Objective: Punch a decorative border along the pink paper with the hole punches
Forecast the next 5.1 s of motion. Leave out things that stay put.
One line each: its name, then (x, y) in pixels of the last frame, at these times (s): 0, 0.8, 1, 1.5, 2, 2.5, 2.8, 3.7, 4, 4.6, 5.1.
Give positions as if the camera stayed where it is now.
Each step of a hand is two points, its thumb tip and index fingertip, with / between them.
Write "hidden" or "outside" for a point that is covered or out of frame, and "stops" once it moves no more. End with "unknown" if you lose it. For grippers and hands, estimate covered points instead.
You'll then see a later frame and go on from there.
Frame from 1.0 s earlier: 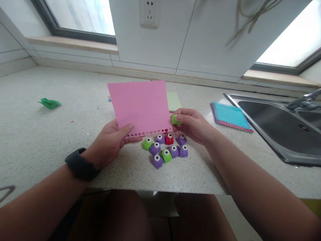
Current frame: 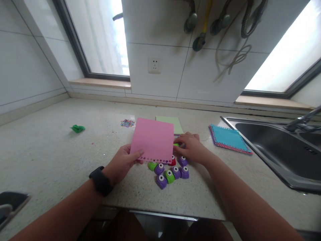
pink paper sheet: (152, 139) (149, 145) (149, 144) (144, 142) (140, 147) (142, 122) (147, 130) (164, 129) (159, 132) (147, 124) (145, 122)
left hand: (145, 151)/(146, 150) (139, 145)/(140, 137) (140, 144)/(140, 136) (131, 136)/(132, 126) (130, 138)/(131, 130) (125, 122)/(124, 115) (131, 127)/(131, 121) (156, 143)/(158, 144) (157, 144)/(152, 149) (150, 137)/(149, 138) (149, 137)/(147, 137)
right hand: (173, 147)/(173, 145) (184, 137)/(181, 142) (185, 138)/(182, 142) (213, 157)/(211, 162) (207, 172)/(200, 174) (223, 180)/(216, 178) (205, 165)/(197, 165) (180, 129)/(182, 130) (176, 130)/(179, 130) (179, 139)/(181, 138) (176, 174)/(166, 148)

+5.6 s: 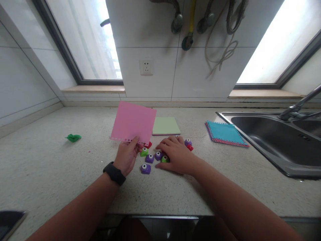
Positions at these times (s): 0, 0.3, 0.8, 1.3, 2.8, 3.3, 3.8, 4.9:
pink paper sheet: (134, 123) (134, 123) (141, 125) (143, 128) (149, 128) (148, 130) (147, 129) (143, 125)
purple hole punch: (158, 156) (157, 153) (173, 130) (176, 129) (169, 137) (168, 137) (165, 139) (154, 149)
left hand: (141, 137)/(139, 140) (141, 137)/(139, 140) (146, 140)/(145, 143) (147, 142)/(148, 149) (150, 143)/(149, 157) (151, 144)/(149, 159) (152, 145)/(148, 157) (148, 142)/(148, 156)
right hand: (157, 167)/(157, 151) (158, 158)/(158, 152) (171, 132)/(176, 129) (172, 135)/(177, 125) (170, 132)/(172, 142) (166, 134)/(170, 142) (164, 136)/(167, 145) (152, 147)/(157, 156)

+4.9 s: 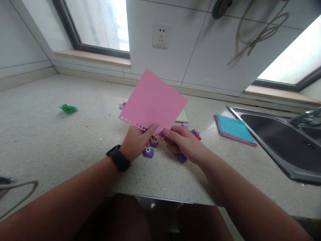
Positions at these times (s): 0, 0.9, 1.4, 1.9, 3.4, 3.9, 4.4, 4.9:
pink paper sheet: (153, 104) (152, 103) (153, 102) (153, 102) (150, 102) (149, 103) (148, 107) (145, 106)
purple hole punch: (164, 133) (164, 134) (164, 134) (164, 134) (164, 133) (164, 133) (164, 134) (174, 131)
right hand: (162, 130)/(166, 141) (162, 131)/(166, 142) (162, 131)/(162, 140) (162, 130)/(165, 140) (163, 129)/(166, 140) (163, 129)/(163, 139) (162, 131)/(159, 140) (172, 125)/(174, 137)

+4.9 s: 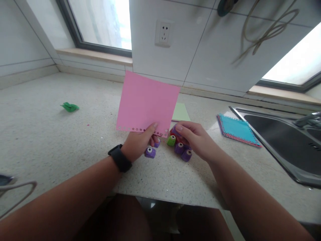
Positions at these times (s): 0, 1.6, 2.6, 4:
pink paper sheet: (147, 105) hidden (128, 99) (133, 100)
purple hole punch: (176, 131) (167, 150) stops
purple hole punch: (156, 143) (156, 143) (156, 143) (161, 137)
right hand: (174, 125)/(176, 137) (184, 124)/(181, 123) (186, 122)/(185, 122) (161, 141)/(160, 135)

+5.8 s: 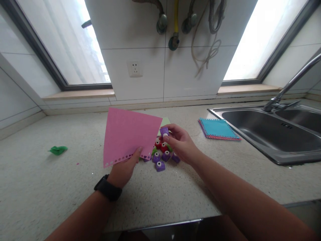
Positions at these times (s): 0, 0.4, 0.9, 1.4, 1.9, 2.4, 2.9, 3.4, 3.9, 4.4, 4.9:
pink paper sheet: (131, 135) (128, 141) (129, 142) (135, 136) (136, 136) (133, 133) (131, 134) stops
purple hole punch: (165, 132) (168, 131) (167, 134) (160, 142) (156, 148) (151, 152) (150, 153) stops
left hand: (140, 155)/(137, 159) (142, 148)/(137, 159) (142, 147)/(135, 161) (144, 152)/(144, 151) (144, 153)/(142, 162) (141, 151)/(138, 163) (142, 150)/(138, 164) (142, 150)/(139, 163) (142, 150)/(140, 160) (143, 151)/(138, 163) (142, 150)/(138, 163)
right hand: (163, 138)/(163, 130) (165, 140)/(167, 129) (165, 141)/(166, 130) (158, 143)/(157, 144) (154, 147)/(157, 153) (148, 152)/(152, 158) (148, 151)/(151, 157) stops

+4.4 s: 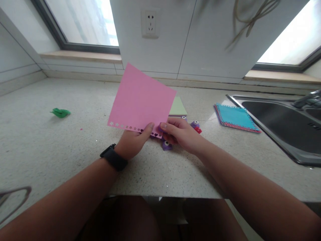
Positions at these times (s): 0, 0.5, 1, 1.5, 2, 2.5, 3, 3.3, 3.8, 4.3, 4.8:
purple hole punch: (161, 128) (161, 128) (161, 127) (161, 127) (161, 126) (160, 127) (160, 127) (160, 127) (164, 123) (176, 121) (181, 147)
left hand: (153, 125)/(147, 137) (152, 124)/(147, 137) (152, 124)/(147, 137) (152, 124)/(148, 137) (152, 124)/(148, 137) (152, 124)/(147, 137) (152, 123)/(147, 137) (152, 124)/(147, 137) (151, 122)/(147, 138) (150, 120)/(148, 137) (147, 117)/(149, 135)
right hand: (159, 124)/(164, 133) (159, 123)/(163, 133) (159, 123)/(163, 132) (159, 122)/(163, 133) (159, 122)/(162, 132) (158, 122)/(162, 132) (158, 122)/(162, 132) (157, 122)/(162, 133) (162, 117)/(163, 127) (174, 118)/(174, 127) (183, 156)/(178, 146)

